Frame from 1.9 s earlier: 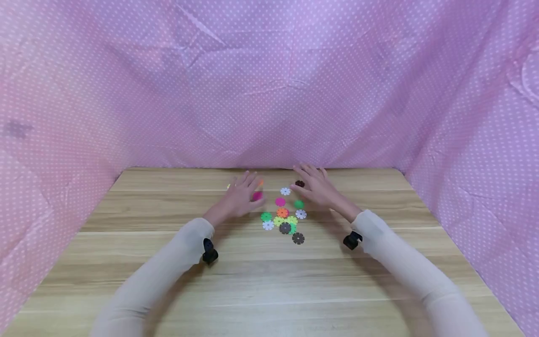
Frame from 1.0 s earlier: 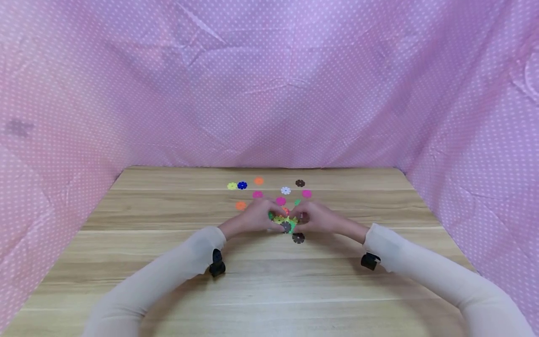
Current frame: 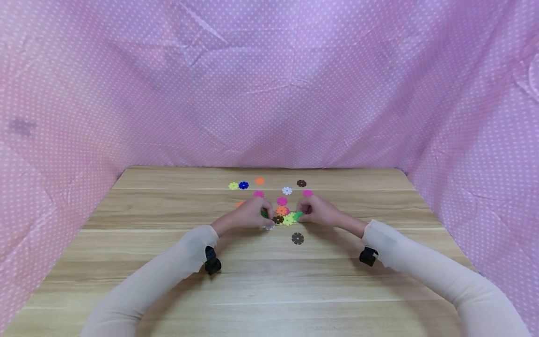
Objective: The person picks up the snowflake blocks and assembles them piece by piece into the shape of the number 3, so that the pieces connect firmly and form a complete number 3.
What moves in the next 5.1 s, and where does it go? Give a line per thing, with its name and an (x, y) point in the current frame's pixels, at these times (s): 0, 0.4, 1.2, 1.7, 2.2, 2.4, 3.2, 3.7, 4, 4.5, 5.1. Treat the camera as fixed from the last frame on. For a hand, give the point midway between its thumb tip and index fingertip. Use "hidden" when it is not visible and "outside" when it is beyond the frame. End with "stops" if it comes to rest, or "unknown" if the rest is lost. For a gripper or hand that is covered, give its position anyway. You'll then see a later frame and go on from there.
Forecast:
brown snowflake block: (278, 220) (274, 209) (273, 182) (273, 177) (274, 180) (275, 180) (274, 180) (273, 180) (273, 182) stops
green snowflake block: (297, 216) (294, 208) (287, 182) (284, 175) (285, 176) (285, 176) (283, 179) (282, 179) (282, 182) stops
left hand: (271, 226) (266, 214) (271, 180) (271, 174) (273, 176) (273, 176) (273, 178) (272, 178) (272, 181) stops
right hand: (297, 221) (293, 214) (285, 181) (284, 177) (286, 177) (286, 177) (284, 183) (284, 180) (283, 183) stops

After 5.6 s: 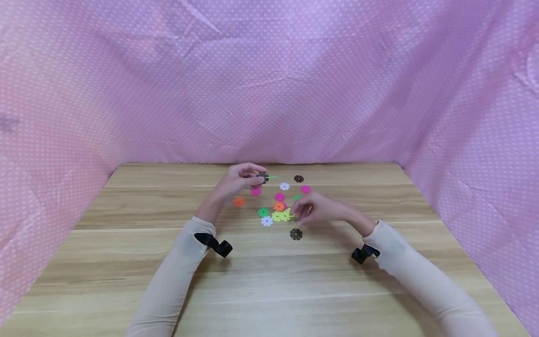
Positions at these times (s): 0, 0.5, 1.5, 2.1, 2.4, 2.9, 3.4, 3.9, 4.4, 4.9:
brown snowflake block: (296, 234) (295, 234) (292, 180) (288, 180) stops
left hand: (262, 176) (259, 175) (262, 178) (263, 179) (264, 180) (266, 181) (267, 180) (269, 178) stops
right hand: (294, 222) (294, 237) (290, 178) (289, 178) stops

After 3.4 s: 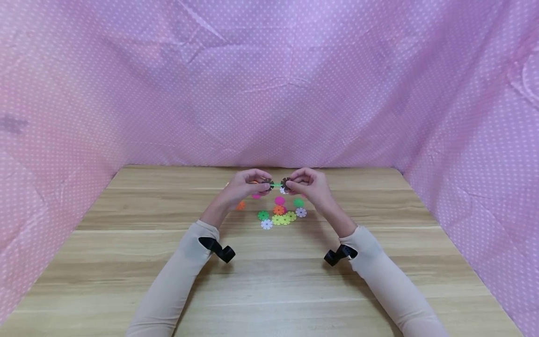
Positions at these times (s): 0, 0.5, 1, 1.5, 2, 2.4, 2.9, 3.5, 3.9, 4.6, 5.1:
brown snowflake block: (268, 184) (269, 183) (267, 183) (268, 186) (267, 200) stops
brown snowflake block: (286, 184) (287, 181) (284, 183) (285, 182) (281, 187) (276, 183) stops
white snowflake block: (301, 213) (301, 213) (301, 213) (301, 213) (301, 213) (301, 213) (301, 213) (300, 205) (292, 185) (288, 183) (287, 183)
right hand: (287, 181) (287, 178) (285, 180) (286, 180) (281, 184) (295, 205) (298, 215) (298, 205) (292, 184) (290, 182) (287, 184)

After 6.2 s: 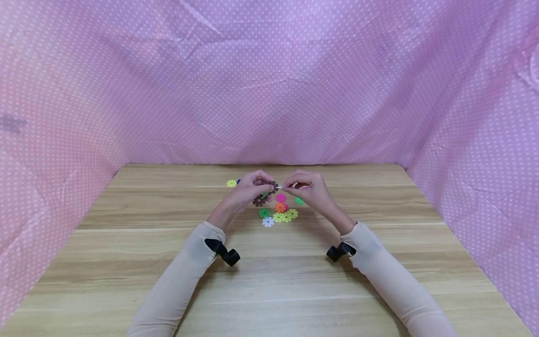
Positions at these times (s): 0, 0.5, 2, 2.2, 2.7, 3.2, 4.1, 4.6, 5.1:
yellow snowflake block: (286, 217) (286, 217) (286, 217) (286, 217) (286, 217) (285, 217) (288, 188) (286, 184) (286, 184)
right hand: (281, 189) (282, 189) (281, 188) (282, 191) (283, 214) (283, 221) (285, 186) (286, 181) (286, 181)

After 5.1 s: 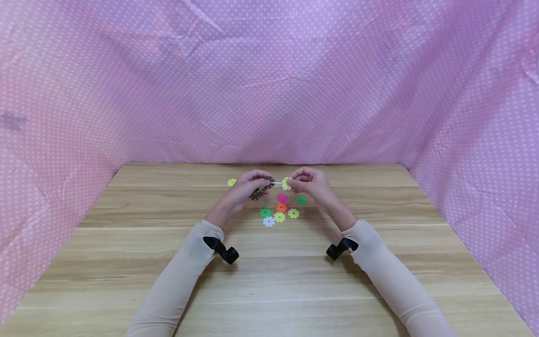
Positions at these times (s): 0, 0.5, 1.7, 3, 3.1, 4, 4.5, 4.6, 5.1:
brown snowflake block: (269, 183) (270, 183) hidden hidden hidden hidden hidden hidden (261, 193)
yellow snowflake block: (287, 183) (286, 184) (286, 183) (281, 183) (281, 183) (281, 184) (281, 184) (280, 184) (277, 182)
yellow snowflake block: (293, 213) (293, 213) (293, 213) (293, 213) (293, 213) (291, 213) (293, 214) (293, 214) (290, 198)
right hand: (287, 181) (287, 181) (286, 180) (290, 200) (291, 204) (291, 215) (292, 215) (293, 215) (289, 197)

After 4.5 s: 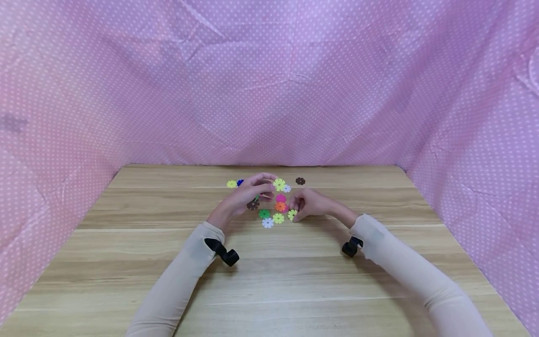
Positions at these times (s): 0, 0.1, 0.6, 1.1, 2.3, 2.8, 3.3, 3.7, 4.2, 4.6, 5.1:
brown snowflake block: (253, 204) (253, 204) (252, 204) (254, 205) (256, 210) (259, 218) (260, 217) (263, 215) (261, 218) stops
green snowflake block: (256, 199) (256, 199) (255, 197) (255, 198) (257, 202) (259, 209) (259, 209) (264, 207) (260, 209) stops
yellow snowflake block: (280, 185) (279, 185) (276, 183) (274, 182) (275, 184) (274, 187) (275, 187) (276, 183) (274, 185) (268, 184) (269, 186)
yellow snowflake block: (292, 215) (292, 215) (289, 199) (289, 183) (285, 186) (283, 188) (284, 188) (286, 184) (282, 187) (277, 185) (277, 187)
right hand: (291, 216) (292, 216) (287, 198) (290, 184) (283, 187) (282, 189) (284, 188) (285, 185) (282, 190) (293, 198) (296, 203)

